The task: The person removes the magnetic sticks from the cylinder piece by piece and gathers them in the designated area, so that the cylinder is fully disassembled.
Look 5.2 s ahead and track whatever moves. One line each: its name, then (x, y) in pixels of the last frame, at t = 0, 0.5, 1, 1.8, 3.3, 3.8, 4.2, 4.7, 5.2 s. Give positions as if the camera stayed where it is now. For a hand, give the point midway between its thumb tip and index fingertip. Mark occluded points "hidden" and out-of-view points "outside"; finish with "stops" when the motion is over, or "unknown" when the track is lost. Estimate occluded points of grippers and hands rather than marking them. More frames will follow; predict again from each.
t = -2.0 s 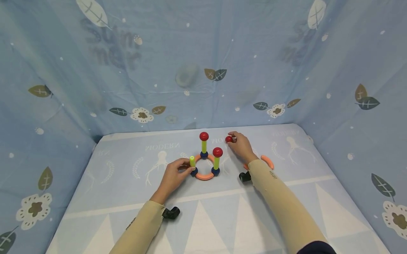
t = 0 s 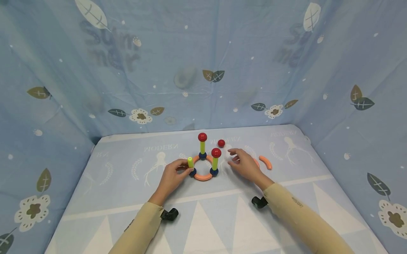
lime green magnetic stick: (191, 164) (191, 164) (191, 164) (191, 164) (191, 163) (191, 163) (189, 163) (187, 162) (182, 158)
left hand: (191, 167) (190, 167) (186, 168) (183, 168) (187, 165) (189, 165) (188, 164) (187, 164) (182, 159)
right hand: (227, 157) (225, 166) (219, 174) (197, 177) (190, 171) stops

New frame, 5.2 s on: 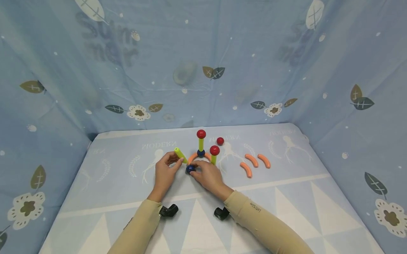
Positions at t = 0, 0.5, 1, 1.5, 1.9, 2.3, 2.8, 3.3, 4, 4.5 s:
lime green magnetic stick: (181, 156) (175, 157) (167, 161) (159, 161) (157, 162) stops
left hand: (181, 157) (175, 158) (163, 158) (156, 160) (153, 162) (153, 162) (153, 162) (153, 161) (169, 159) (185, 161)
right hand: (189, 169) (188, 169) (189, 169) (189, 169) (189, 169) (189, 169) (190, 169) (192, 172) (205, 173) (214, 169)

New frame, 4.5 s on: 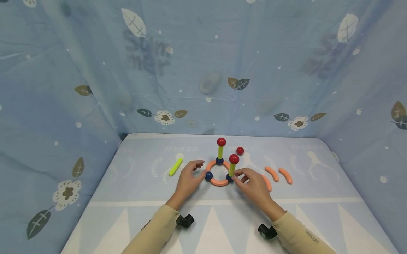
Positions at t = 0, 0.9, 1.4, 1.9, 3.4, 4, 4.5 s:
red magnetic ball: (234, 159) (234, 159) (234, 159) (234, 159) (251, 151) stops
left hand: (204, 166) (225, 171) (231, 171) stops
right hand: (231, 177) (237, 163) (233, 159) (232, 159) (249, 150) stops

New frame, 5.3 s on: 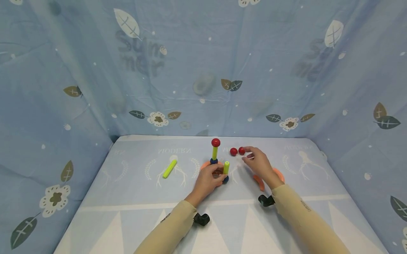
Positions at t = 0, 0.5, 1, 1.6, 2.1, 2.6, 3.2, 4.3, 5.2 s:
lime green magnetic stick: (226, 169) (226, 169) (226, 169) (226, 169) (227, 169) (228, 168) (229, 167) (241, 169) (242, 171)
right hand: (241, 154) (234, 164) (226, 171) (223, 171) (224, 171) (225, 170) (227, 169) (240, 171) (241, 172)

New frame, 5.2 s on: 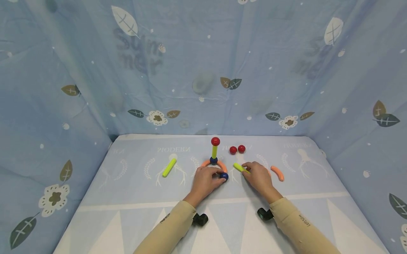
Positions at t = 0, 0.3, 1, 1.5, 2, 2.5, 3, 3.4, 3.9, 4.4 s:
red magnetic ball: (216, 141) (216, 141) (216, 141) (216, 141) (216, 141) (216, 141) (223, 142) (241, 143) (250, 148) (250, 149)
left hand: (223, 176) (223, 176) (211, 161) (210, 151) (214, 149) stops
right hand: (241, 170) (240, 169) (232, 160) (222, 149) (214, 142) (213, 141) (221, 142) (238, 143) (248, 147) (248, 148)

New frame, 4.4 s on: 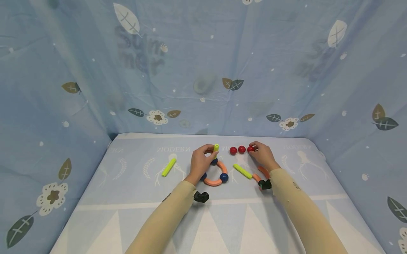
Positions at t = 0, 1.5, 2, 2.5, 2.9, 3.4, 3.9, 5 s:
lime green magnetic stick: (216, 150) (216, 150) (216, 150) (216, 150) (215, 150) (215, 150) (214, 150) (200, 148)
left hand: (215, 150) (215, 150) (215, 150) (215, 150) (215, 150) (215, 150) (214, 150) (199, 148)
right hand: (248, 149) (249, 150) (245, 151) (230, 157) (219, 160) (214, 160) stops

